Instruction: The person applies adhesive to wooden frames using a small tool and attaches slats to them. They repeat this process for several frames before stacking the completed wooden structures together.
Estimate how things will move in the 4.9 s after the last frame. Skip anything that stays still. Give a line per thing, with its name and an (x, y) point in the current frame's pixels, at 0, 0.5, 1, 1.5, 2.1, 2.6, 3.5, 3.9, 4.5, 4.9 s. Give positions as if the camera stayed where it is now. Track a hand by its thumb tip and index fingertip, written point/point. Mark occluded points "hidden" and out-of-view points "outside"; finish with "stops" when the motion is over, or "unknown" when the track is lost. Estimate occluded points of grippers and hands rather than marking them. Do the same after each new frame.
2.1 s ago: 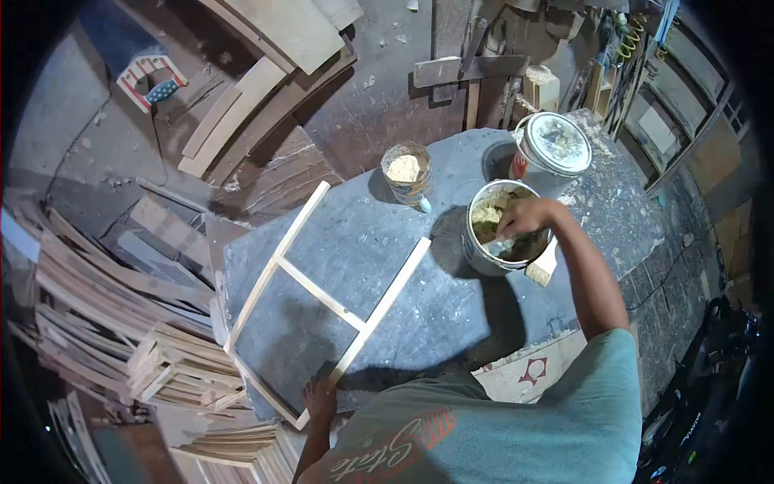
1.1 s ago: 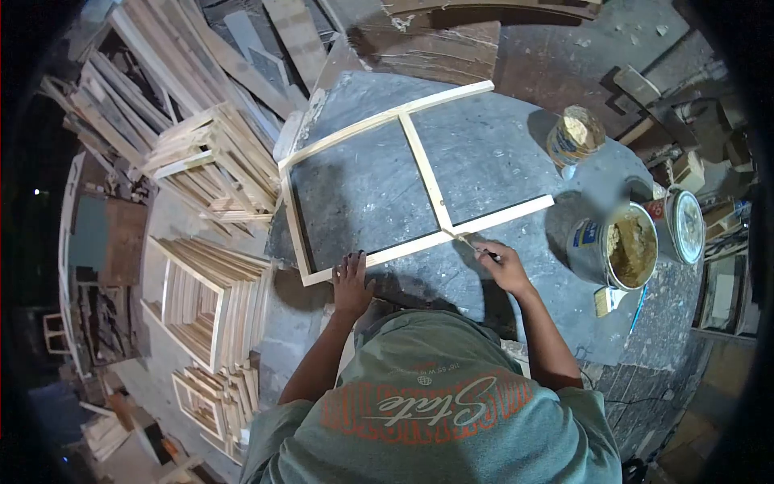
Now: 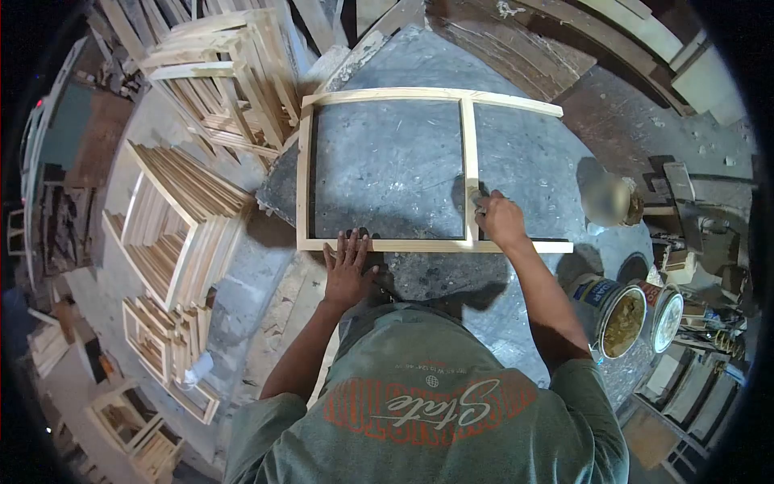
green-handled putty knife: (483, 197) (478, 220) (482, 223) (482, 185) (487, 122) (453, 104) (497, 89) (522, 101) (559, 101) (563, 112)
right hand: (481, 217)/(482, 206) (475, 230)/(477, 218) (481, 237)/(484, 224) (479, 200)/(482, 186) (484, 130)/(481, 116) (454, 109)/(451, 97) (499, 94)/(492, 87) (521, 108)/(520, 96) (549, 100)/(548, 100) (560, 116)/(558, 105)

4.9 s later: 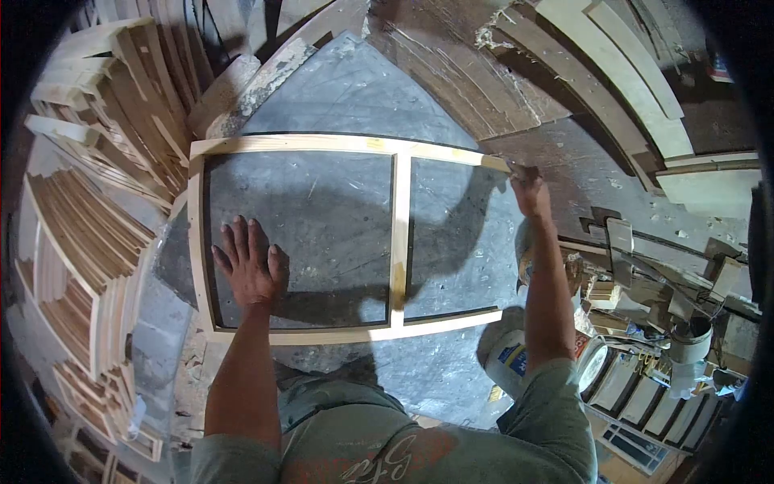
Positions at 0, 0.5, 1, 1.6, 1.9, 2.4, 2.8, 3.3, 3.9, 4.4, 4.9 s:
green-handled putty knife: (518, 173) (513, 164) (545, 167) (525, 188) (518, 182) (514, 185) (510, 210) (496, 203) (401, 216) (296, 156) (308, 151)
right hand: (514, 178)/(513, 163) (515, 171)/(516, 157) (544, 173)/(540, 164) (525, 197)/(527, 183) (517, 190)/(519, 174) (512, 189)/(515, 176) (520, 192)/(522, 186) (506, 188)/(504, 180) (404, 200)/(397, 186) (302, 173)/(297, 153) (315, 156)/(310, 142)

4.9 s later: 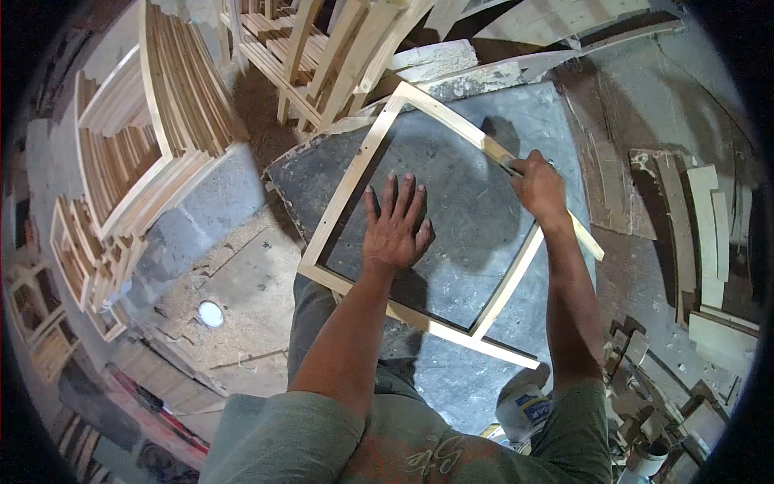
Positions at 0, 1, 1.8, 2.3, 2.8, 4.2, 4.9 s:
green-handled putty knife: (508, 166) (448, 112) (391, 99) (403, 176) (406, 128) (379, 158) (382, 160)
right hand: (513, 174)/(511, 159) (458, 122)/(453, 110) (400, 107)/(399, 97) (380, 143)/(385, 132) (404, 138)/(403, 118) (378, 164)/(374, 147) (388, 172)/(381, 154)

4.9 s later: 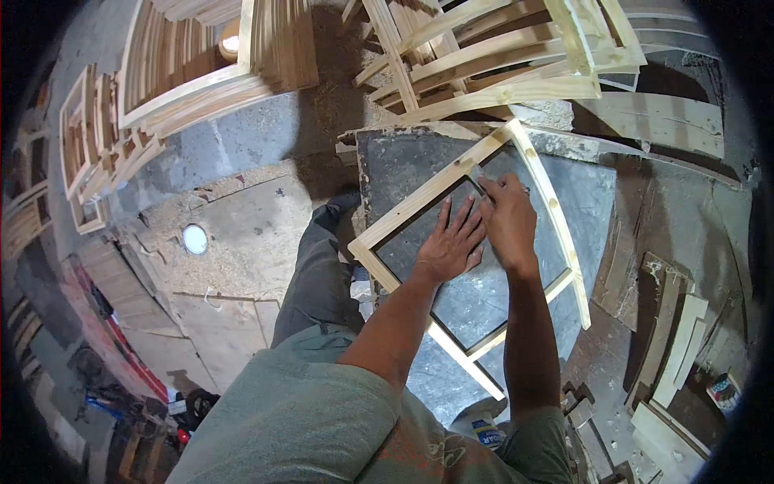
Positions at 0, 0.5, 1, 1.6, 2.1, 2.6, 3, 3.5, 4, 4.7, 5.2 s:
wooden frame with crossbar: (498, 335) (498, 335) (498, 335) (498, 335) (498, 335) (498, 335) (498, 335) (498, 335) (533, 336) (539, 369) (533, 350)
green-handled putty knife: (483, 185) (479, 180) (421, 214) (420, 227) (432, 220) (418, 227) (432, 243) (425, 384) (410, 339) (424, 356) (429, 332)
left hand: (482, 249)/(486, 217) (482, 252)/(487, 218) (476, 244)/(484, 212) (477, 247)/(484, 216) (476, 247)/(485, 215) (478, 247)/(489, 215) (478, 247)/(488, 217) (507, 232)/(523, 209) (530, 178)/(542, 164) (565, 207)/(572, 184) (555, 196)/(563, 175)
right hand: (483, 198)/(482, 179) (481, 196)/(481, 176) (431, 234)/(416, 213) (418, 254)/(414, 226) (428, 247)/(421, 222) (415, 254)/(411, 226) (437, 273)/(436, 250) (435, 400)/(437, 394) (426, 359)/(424, 351) (430, 391)/(446, 386) (434, 379)/(448, 369)

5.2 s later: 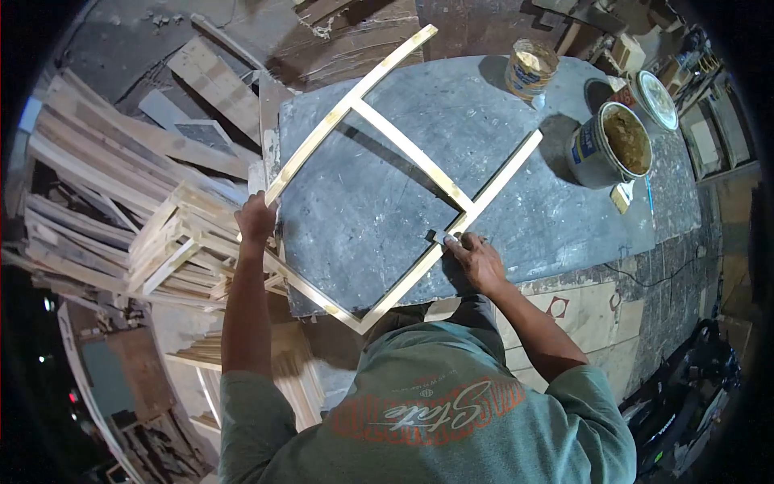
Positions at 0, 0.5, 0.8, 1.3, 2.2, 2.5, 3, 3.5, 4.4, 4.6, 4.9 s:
wooden frame with crossbar: (414, 152) (414, 152) (415, 152) (416, 152) (337, 145) (348, 166) (369, 132) (366, 133) (360, 140) stops
green-handled putty knife: (450, 243) (462, 250) (472, 243) (464, 263) (442, 229) (458, 182) (529, 168) (547, 187) stops
left hand: (278, 200)/(264, 199) (278, 201)/(265, 197) (278, 200)/(266, 197) (276, 202)/(264, 200) (252, 312)/(236, 313) (321, 310)/(308, 315) (368, 262)/(350, 270) (388, 316)/(374, 312) (441, 284)/(425, 274) stops
right hand: (465, 253)/(453, 238) (462, 259)/(464, 243) (473, 257)/(472, 239) (459, 273)/(464, 255) (424, 236)/(432, 234) (444, 195)/(455, 184) (531, 177)/(530, 157) (521, 59)/(522, 57) (521, 46)/(521, 47) (504, 96)/(502, 96) (455, 242)/(450, 242)

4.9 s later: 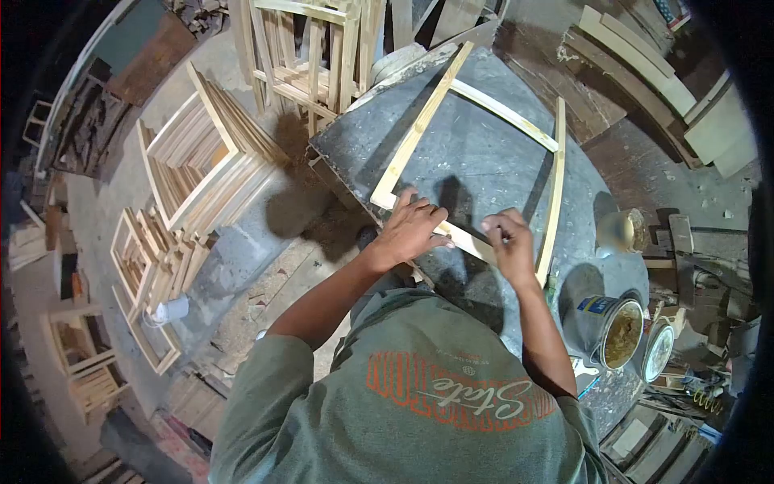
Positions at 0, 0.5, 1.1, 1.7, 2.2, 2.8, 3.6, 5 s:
wooden frame with crossbar: (505, 114) (506, 110) (507, 111) (507, 110) (507, 110) (508, 110) (523, 113) (511, 110)
small white glue bottle: (603, 252) (603, 252) (603, 252) (603, 252) (603, 252) (603, 252) (603, 252) (510, 227)
left hand: (448, 244)/(440, 220) (453, 234)/(447, 212) (452, 234)/(449, 210) (456, 236)/(451, 209) (453, 234)/(451, 209) (455, 232)/(453, 210) (466, 237)/(455, 215) (447, 226)/(453, 204)
right hand: (490, 227)/(487, 222) (468, 234)/(464, 226) (470, 254)/(470, 221) (468, 257)/(476, 222) (465, 255)/(466, 223) (473, 256)/(465, 226) (586, 233)/(586, 233) (505, 227)/(506, 227)

